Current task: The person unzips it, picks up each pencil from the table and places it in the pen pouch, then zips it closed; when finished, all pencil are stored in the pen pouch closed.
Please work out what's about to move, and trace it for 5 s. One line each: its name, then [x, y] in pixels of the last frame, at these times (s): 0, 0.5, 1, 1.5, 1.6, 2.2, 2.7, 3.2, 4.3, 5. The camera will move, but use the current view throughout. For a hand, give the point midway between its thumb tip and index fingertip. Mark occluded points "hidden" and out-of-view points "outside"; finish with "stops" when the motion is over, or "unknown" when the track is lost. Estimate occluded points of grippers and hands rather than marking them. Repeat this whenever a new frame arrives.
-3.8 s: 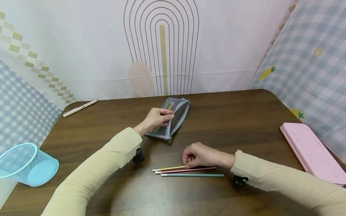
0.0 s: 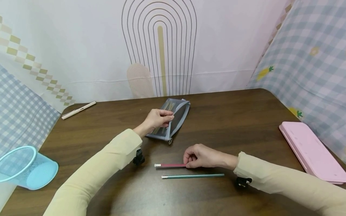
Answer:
red pencil: [185, 166] [189, 132] [179, 122] [176, 118] [175, 118] hidden hidden hidden hidden hidden
teal green pencil: [193, 176] [193, 176] [193, 176] [193, 176] [193, 176] [193, 176] [192, 176] [192, 152] [177, 123] [177, 120]
right hand: [187, 165] [188, 129] [180, 118] [178, 119] [180, 121] [187, 166] [190, 176] [190, 150] [180, 115] [183, 115]

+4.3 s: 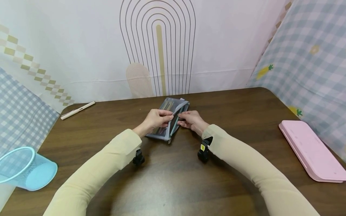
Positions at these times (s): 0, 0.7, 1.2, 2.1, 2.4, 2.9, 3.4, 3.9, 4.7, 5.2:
gray mesh pen pouch: [170, 119] [171, 119] [172, 118] [175, 116] [175, 115] [177, 115] [181, 114] [182, 114] [179, 112] [177, 112]
left hand: [175, 116] [175, 115] [172, 115] [156, 118] [154, 123] [155, 119] [157, 117] [159, 117] [157, 117] [155, 117]
right hand: [180, 115] [182, 115] [200, 106] [201, 110] [203, 112] [200, 109] [161, 129] [161, 130] [179, 121] [198, 117]

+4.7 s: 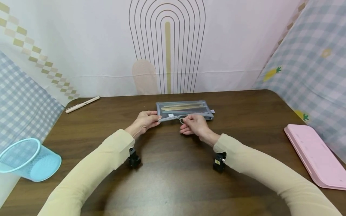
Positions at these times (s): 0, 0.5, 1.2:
right hand: [183, 120] [203, 117] [216, 122]

